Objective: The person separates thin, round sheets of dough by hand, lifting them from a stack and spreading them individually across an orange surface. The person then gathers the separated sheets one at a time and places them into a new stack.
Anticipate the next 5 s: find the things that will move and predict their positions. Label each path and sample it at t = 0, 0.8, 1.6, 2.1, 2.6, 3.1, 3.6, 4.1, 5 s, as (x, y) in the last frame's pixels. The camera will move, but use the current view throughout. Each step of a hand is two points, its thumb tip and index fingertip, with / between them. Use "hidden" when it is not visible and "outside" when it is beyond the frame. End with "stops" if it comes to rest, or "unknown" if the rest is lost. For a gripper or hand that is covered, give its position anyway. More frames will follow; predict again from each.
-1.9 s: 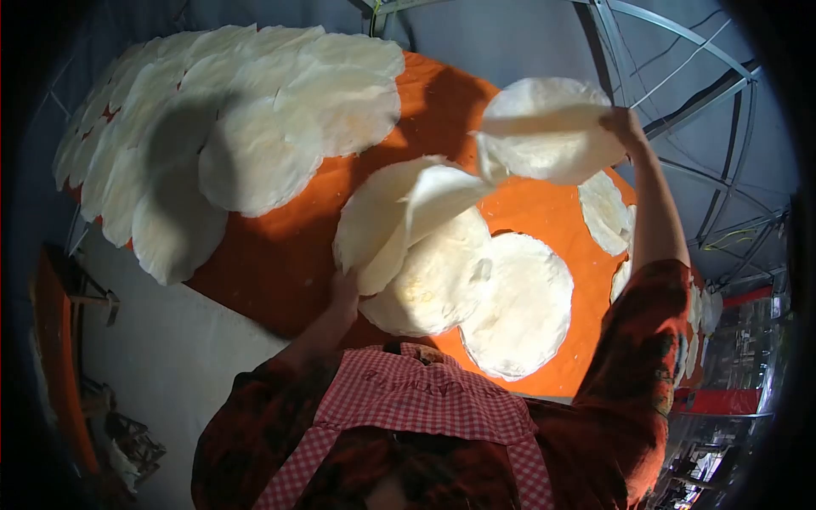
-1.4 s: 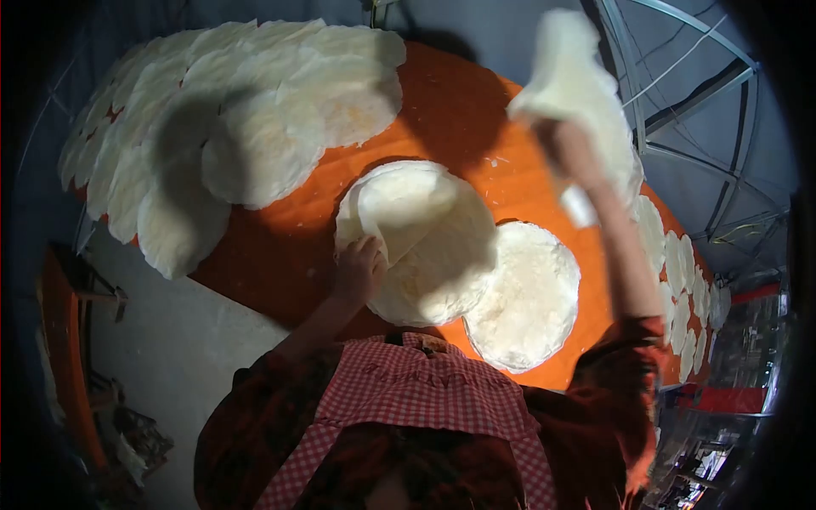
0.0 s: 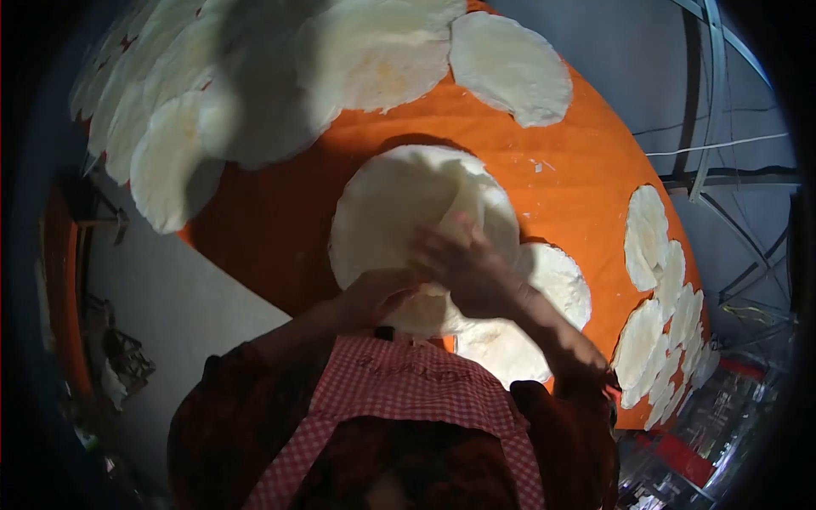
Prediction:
thin round dough sheet: (427, 229) (338, 62) (264, 207) (259, 211) stops
thin round dough sheet: hidden (393, 289) (393, 289) (408, 292) (409, 283) (405, 289) (533, 168) (481, 232) (408, 289)
left hand: (413, 295)/(423, 286) (134, 125)/(133, 108) (238, 276)/(235, 267) (307, 309)/(311, 302) (355, 295)/(353, 287) (371, 305)/(377, 295) (370, 299)/(372, 293) (343, 273)/(365, 266) (384, 313)/(389, 271)
right hand: (449, 279)/(419, 255) (442, 79)/(414, 21) (396, 339)/(398, 320) (408, 336)/(406, 329) (419, 327)/(420, 323) (395, 322)/(402, 308) (604, 134)/(602, 144) (471, 306)/(463, 299) (396, 310)/(405, 277)

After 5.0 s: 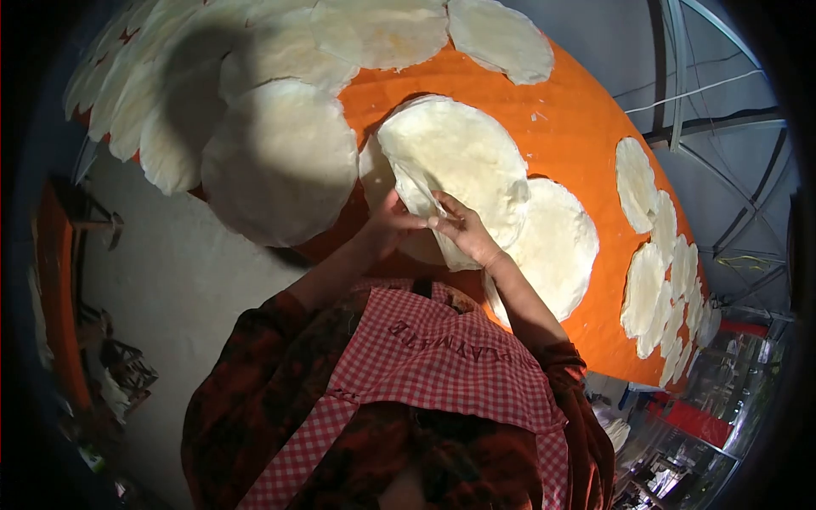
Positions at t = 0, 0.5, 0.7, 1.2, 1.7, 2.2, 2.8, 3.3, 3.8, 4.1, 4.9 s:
thin round dough sheet: (453, 176) (451, 179) (451, 179) (447, 178) (444, 177) (441, 180) (452, 172) (575, 148) (540, 0) (445, 48) (445, 48)
thin round dough sheet: hidden hidden hidden hidden hidden hidden hidden (443, 182) (445, 182) (448, 177) (455, 58)
left hand: (424, 219)/(424, 184) (432, 232)/(427, 196) (435, 236)/(423, 193) (427, 217)/(432, 206) (423, 223)/(423, 212) (421, 219)/(425, 215) (415, 181)/(414, 163) (385, 194)/(379, 183) (392, 204)/(381, 185) (378, 195)/(391, 188) (398, 221)/(399, 217)
right hand: (433, 220)/(436, 195) (442, 243)/(439, 207) (441, 244)/(438, 211) (437, 226)/(442, 210) (459, 212)/(456, 209) (452, 203)/(450, 204) (435, 192)/(439, 163) (624, 135)/(624, 135) (479, 28)/(489, 5) (404, 231)/(411, 206) (417, 119)/(407, 77)

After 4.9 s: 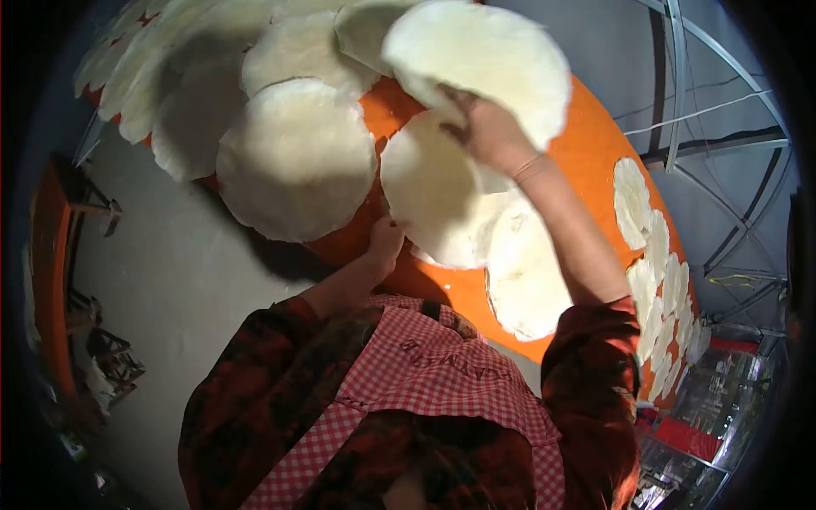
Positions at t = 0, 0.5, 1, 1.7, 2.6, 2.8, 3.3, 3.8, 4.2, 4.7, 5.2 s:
thin round dough sheet: (477, 74) (438, 118) stops
thin round dough sheet: (440, 194) (454, 200) (460, 196) (537, 267) (411, 250) (412, 250) (406, 237) (438, 233) stops
stack of round dough sheets: (529, 270) (529, 270) (529, 270) (529, 270) (529, 270) (529, 270) (529, 270) (529, 270) (538, 267) (600, 297) (599, 308)
left hand: (412, 223)/(413, 220) (405, 230)/(404, 228) (406, 264)/(407, 266) (473, 282)/(479, 272) (388, 128)/(377, 110) (396, 123)/(396, 116) (320, 128)/(309, 115) (338, 166)/(334, 159) (508, 335)/(506, 333) (562, 318)/(572, 312) (588, 317)/(585, 301)
right hand: (449, 126)/(443, 87) (463, 285)/(473, 272) (491, 235)/(489, 239) (618, 327)/(612, 318) (466, 309)/(463, 308) (466, 308)/(462, 304) (453, 288)/(450, 274) (544, 302)/(548, 299) (561, 303)/(561, 301) (634, 325)/(634, 313) (582, 336)/(587, 322)

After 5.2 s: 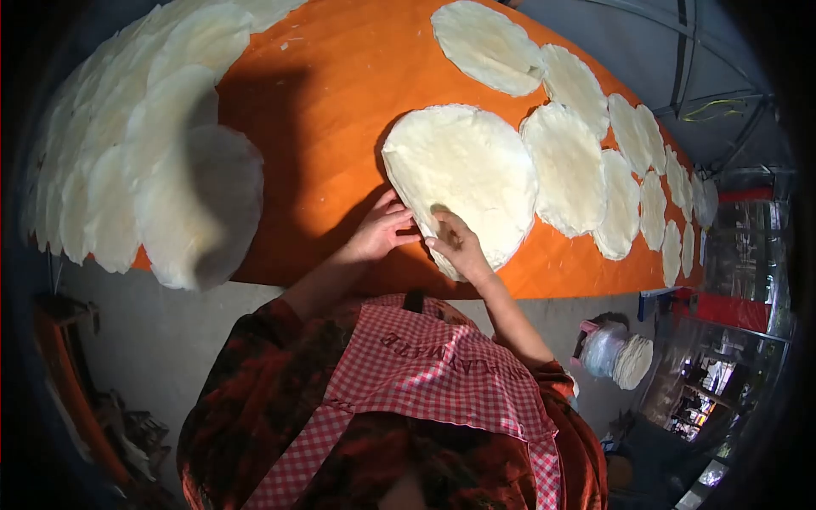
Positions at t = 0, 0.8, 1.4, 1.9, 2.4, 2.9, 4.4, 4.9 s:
stack of round dough sheets: (460, 189) (471, 185) (463, 191) (406, 188) (404, 182) (409, 173) (387, 193) (391, 193)
thin round dough sheet: (460, 186) (486, 174) (481, 181) (586, 151) outside outside stops
thin round dough sheet: hidden hidden hidden hidden hidden hidden (497, 140) outside
left hand: (407, 210)/(409, 189) (437, 205)/(425, 179) (416, 195)/(416, 178) (336, 193)/(343, 181) (321, 194)/(340, 192) (331, 188)/(354, 183) (333, 215)/(335, 202) (324, 229)/(334, 194)
right hand: (430, 241)/(437, 217) (452, 199)/(451, 200) (451, 198)/(456, 200) (631, 143)/(633, 145) outside (374, 167)/(380, 159) (549, 137)/(551, 140) outside

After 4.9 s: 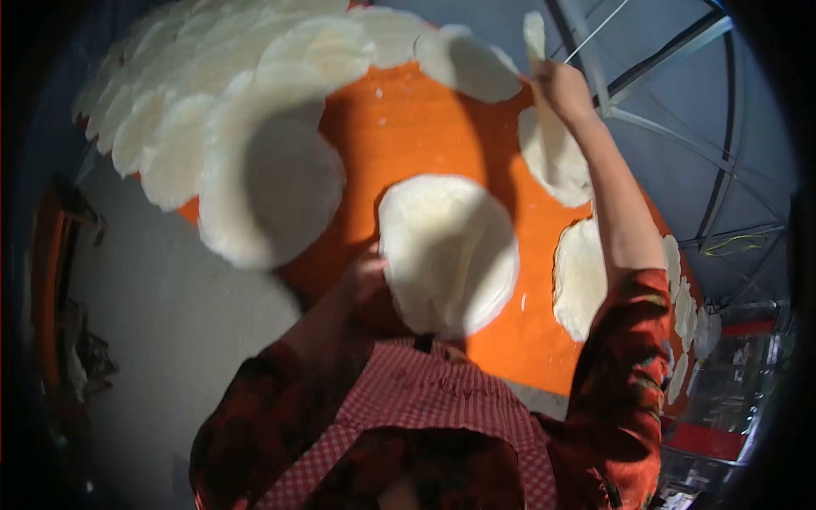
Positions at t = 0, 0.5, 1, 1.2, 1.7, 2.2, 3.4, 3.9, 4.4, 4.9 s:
stack of round dough sheets: (447, 255) (447, 254) (447, 258) (443, 262) (457, 261) (433, 254) (444, 275) (446, 277) (445, 277) (442, 270)
thin round dough sheet: (548, 108) (427, 115) stops
thin round dough sheet: hidden (449, 247) (583, 190) (482, 218) (459, 259) (517, 246) (448, 275) hidden hidden hidden
left hand: (393, 261)/(407, 237) (404, 264)/(407, 241) (381, 247)/(400, 246) (391, 256)/(406, 252) (407, 262)/(415, 253) (387, 259)/(391, 252) (385, 294)/(394, 283) (390, 302)/(397, 289) (390, 304)/(396, 300) (388, 304)/(395, 300)
right hand: (540, 82)/(542, 75) (426, 256)/(434, 253) (578, 211)/(581, 211) (460, 265)/(461, 265) (425, 280)/(431, 272) (558, 241)/(559, 247) (413, 327)/(421, 309) (422, 306)/(427, 297) (405, 306)/(414, 282) (416, 325)/(419, 314)

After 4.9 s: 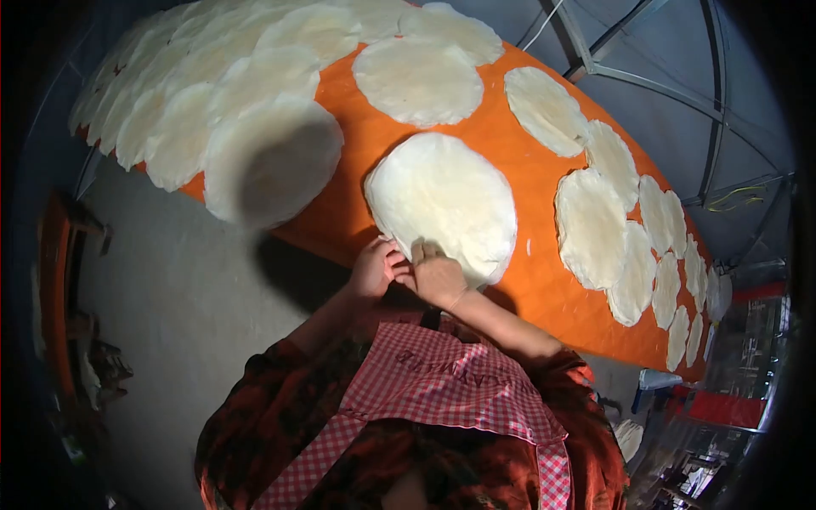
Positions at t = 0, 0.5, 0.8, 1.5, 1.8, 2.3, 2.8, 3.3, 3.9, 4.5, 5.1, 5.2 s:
stack of round dough sheets: (441, 208) (444, 171) (417, 205) (612, 244) (609, 240) (600, 272) (639, 292) stops
left hand: (391, 243)/(397, 239) (334, 218)/(354, 208) (345, 227)/(356, 216) (477, 277)/(482, 263) (545, 262)/(548, 263) (574, 261)/(571, 257) (641, 243)/(640, 231) (671, 369)/(678, 359) (689, 366)/(687, 364) (702, 353)/(699, 352) (692, 360)/(690, 357) (688, 359)/(686, 356)
right hand: (421, 262)/(422, 251) (521, 131)/(512, 120) (471, 213)/(472, 209) (578, 280)/(590, 268) (590, 279)/(592, 268) (603, 326)/(599, 322) (643, 384)/(641, 381) (661, 399)/(659, 399) (694, 369)/(691, 368) (703, 362)/(702, 360) (697, 357)/(696, 357) (705, 348)/(704, 348)

